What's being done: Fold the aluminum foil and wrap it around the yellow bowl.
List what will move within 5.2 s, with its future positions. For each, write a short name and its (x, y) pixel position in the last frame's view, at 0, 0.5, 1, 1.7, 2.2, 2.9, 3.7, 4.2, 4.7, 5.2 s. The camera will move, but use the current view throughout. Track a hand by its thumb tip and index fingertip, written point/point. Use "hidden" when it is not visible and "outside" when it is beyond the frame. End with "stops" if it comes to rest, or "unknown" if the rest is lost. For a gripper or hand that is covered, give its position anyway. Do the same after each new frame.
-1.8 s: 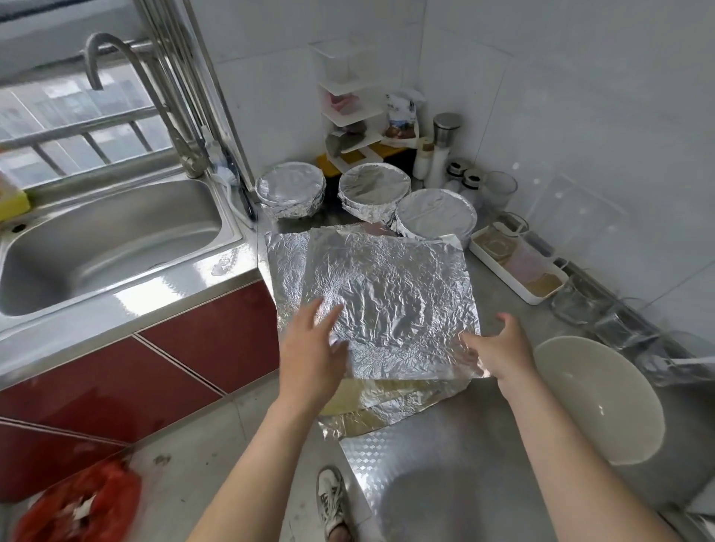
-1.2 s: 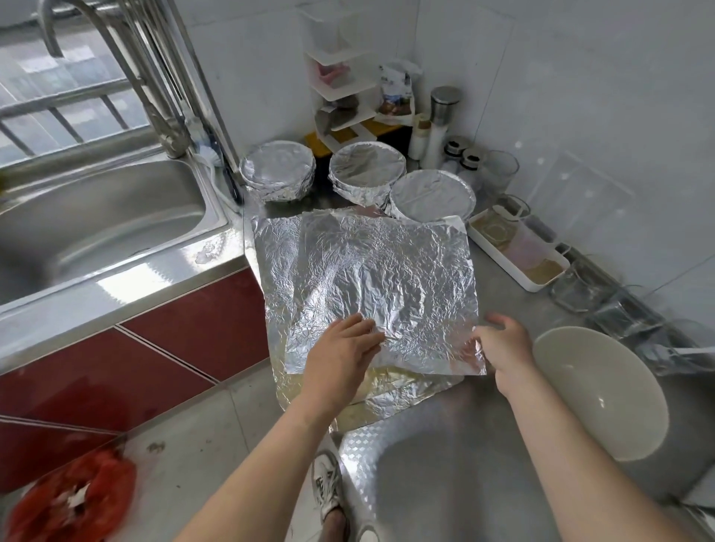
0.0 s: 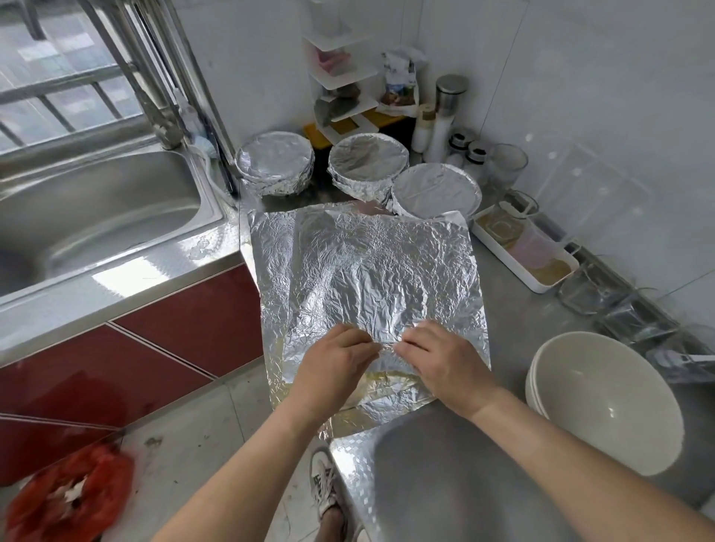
small aluminum foil sheet: (385, 293) (380, 290) (370, 288) (357, 312) (349, 324) (362, 347) (360, 345) (362, 348) (361, 323) (353, 324)
foil-covered yellow bowl: (377, 300) (377, 300) (372, 306) (364, 331) (365, 333) (373, 339) (372, 340) (370, 336) (373, 316) (367, 314)
left hand: (378, 352)/(379, 347) (377, 359)/(379, 347) (388, 366)/(382, 373) (413, 354)/(409, 315) (410, 287)/(417, 288) (377, 282)/(377, 273) (388, 280)/(391, 269) (362, 272)/(363, 269) (360, 282)/(358, 257) (367, 280)/(363, 261)
right hand: (410, 357)/(400, 349) (413, 347)/(403, 343) (425, 339)/(421, 354) (436, 342)/(457, 340) (420, 313)/(424, 310) (408, 294)/(407, 291) (395, 285)/(394, 278) (407, 283)/(404, 288) (436, 299)/(429, 304) (391, 265)/(383, 257)

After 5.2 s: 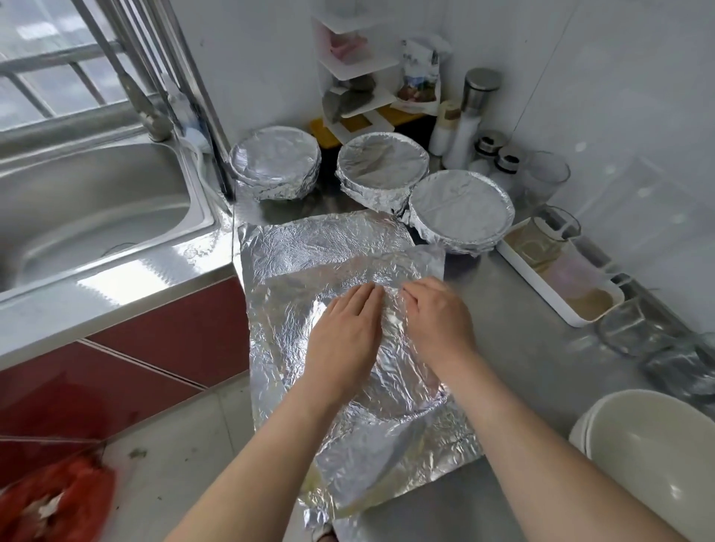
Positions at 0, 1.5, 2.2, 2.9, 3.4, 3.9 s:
small aluminum foil sheet: (363, 363) (384, 365) (387, 368) stops
foil-covered yellow bowl: (380, 352) (398, 364) (398, 364) (398, 364) (392, 369) (391, 366)
left hand: (382, 312)/(377, 286) (300, 271)/(287, 283) (286, 282)/(281, 315) (286, 287)/(283, 302) (377, 319)/(379, 300) (392, 297)/(388, 296)
right hand: (410, 293)/(400, 282) (449, 274)/(471, 260) (455, 273)/(454, 290) (467, 261)/(470, 277) (419, 311)/(414, 287) (399, 298)/(394, 289)

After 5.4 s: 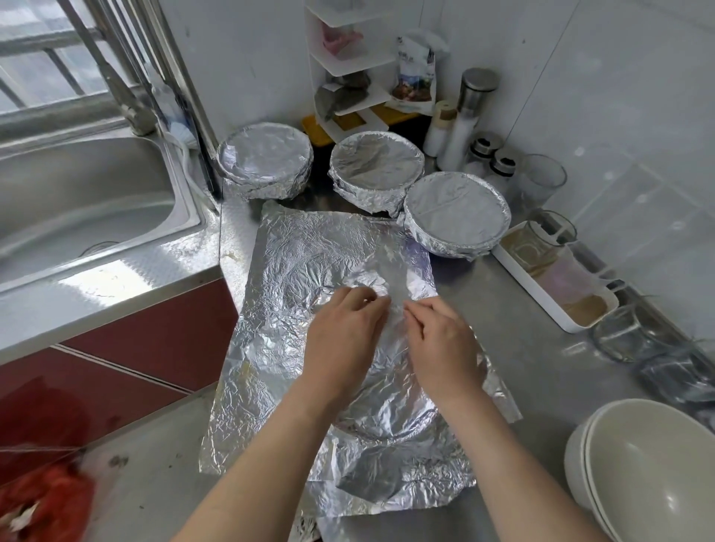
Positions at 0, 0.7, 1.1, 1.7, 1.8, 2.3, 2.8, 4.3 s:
left hand: (387, 308)/(385, 299) (350, 312)/(349, 299) (344, 319)/(346, 307) (363, 297)/(363, 301) (367, 296)/(367, 300) (383, 307)/(389, 297) (351, 327)/(348, 312) (320, 304)/(326, 311)
right hand: (408, 312)/(405, 305) (426, 313)/(420, 312) (436, 327)/(438, 311) (401, 302)/(398, 303) (403, 301)/(401, 303) (423, 330)/(418, 326) (402, 309)/(399, 314) (352, 290)/(348, 291)

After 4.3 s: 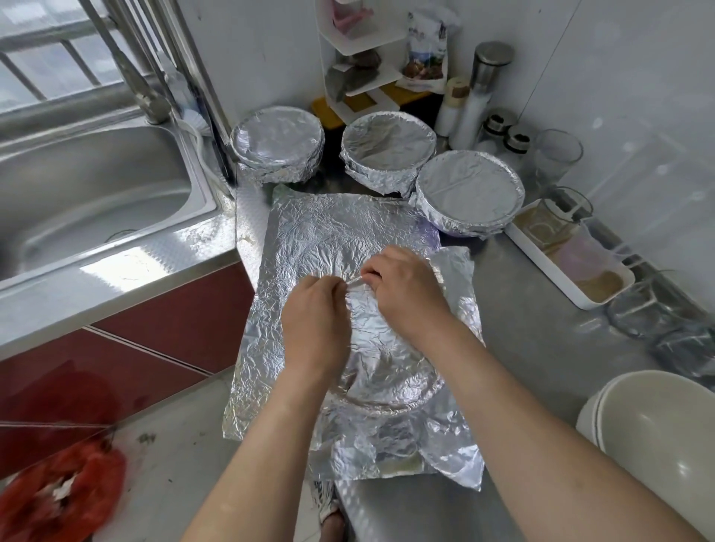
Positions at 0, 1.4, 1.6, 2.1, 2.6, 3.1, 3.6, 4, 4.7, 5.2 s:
small aluminum foil sheet: (385, 358) (395, 346) (397, 343) (397, 343) (403, 345) (384, 350) (391, 337) (379, 325) stops
foil-covered yellow bowl: (385, 346) (395, 338) (396, 338) (397, 338) (397, 337) (385, 346) (393, 334) (383, 325) stops
left hand: (335, 282)/(341, 289) (340, 302)/(349, 284) (347, 302)/(356, 281) (391, 279)/(390, 268) (386, 293)/(388, 271) (445, 369)/(422, 328) (330, 309)/(333, 296) (316, 333)/(312, 308) (377, 310)/(377, 292) (402, 310)/(389, 278)
right hand: (366, 268)/(362, 269) (445, 305)/(440, 290) (450, 305)/(446, 286) (414, 278)/(402, 268) (459, 282)/(451, 267) (455, 339)/(446, 319) (462, 336)/(457, 331) (452, 298)/(445, 286) (472, 315)/(463, 282) (449, 351)/(446, 325)

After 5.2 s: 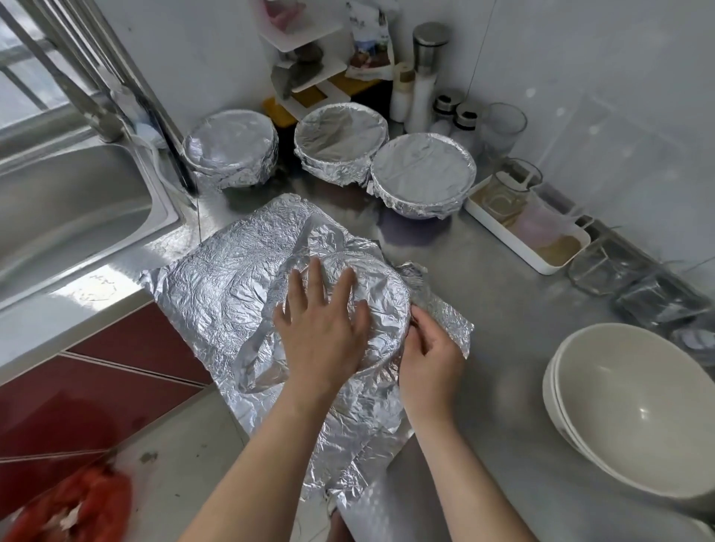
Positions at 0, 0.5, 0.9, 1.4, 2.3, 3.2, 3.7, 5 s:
small aluminum foil sheet: (349, 313) (339, 311) (337, 311) (337, 311) (346, 307) (353, 293) (365, 318) (360, 319)
foil-covered yellow bowl: (350, 315) (344, 311) (345, 313) (344, 312) (347, 309) (355, 297) (363, 321) (360, 320)
left hand: (362, 296)/(348, 266) (406, 336)/(398, 306) (403, 331)/(397, 303) (407, 332)/(397, 302) (316, 272)/(307, 250) (317, 253)/(312, 226) (347, 270)/(342, 250) (329, 274)/(326, 249)
right hand: (413, 330)/(408, 305) (422, 333)/(412, 316) (425, 297)/(400, 259) (412, 298)/(398, 301) (401, 270)/(390, 262) (419, 262)/(415, 254) (415, 302)/(417, 282) (401, 304)/(413, 279)

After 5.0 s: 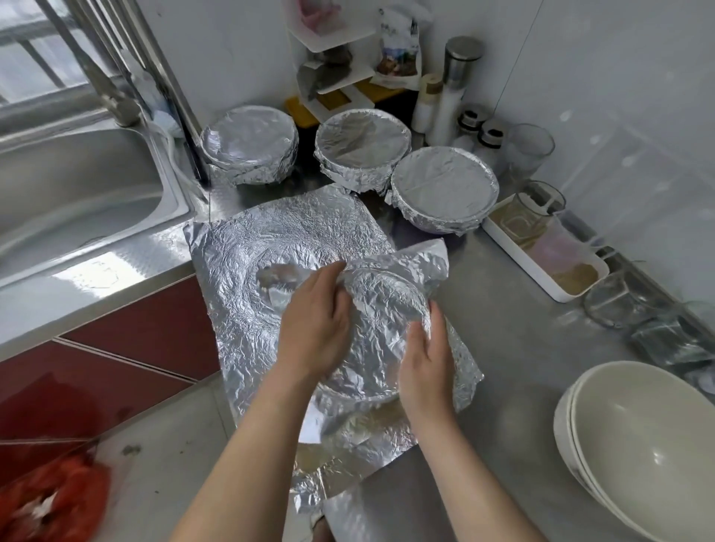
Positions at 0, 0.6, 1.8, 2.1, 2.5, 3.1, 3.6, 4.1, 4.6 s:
small aluminum foil sheet: (371, 333) (357, 329) (357, 329) (357, 328) (364, 326) (363, 326) (361, 323) (352, 327) (352, 325)
left hand: (343, 284)/(342, 257) (427, 367)/(412, 315) (431, 355)/(414, 307) (432, 359)/(424, 303) (344, 290)/(332, 258) (337, 294)/(326, 264) (337, 284)/(334, 259) (296, 221)/(297, 240) (279, 234)/(281, 245)
right hand: (415, 321)/(428, 296) (428, 305)/(410, 287) (432, 326)/(410, 310) (418, 296)/(406, 295) (425, 286)/(422, 280) (417, 271)/(416, 277) (416, 281)/(409, 306) (383, 265)/(381, 275) (391, 264)/(396, 289)

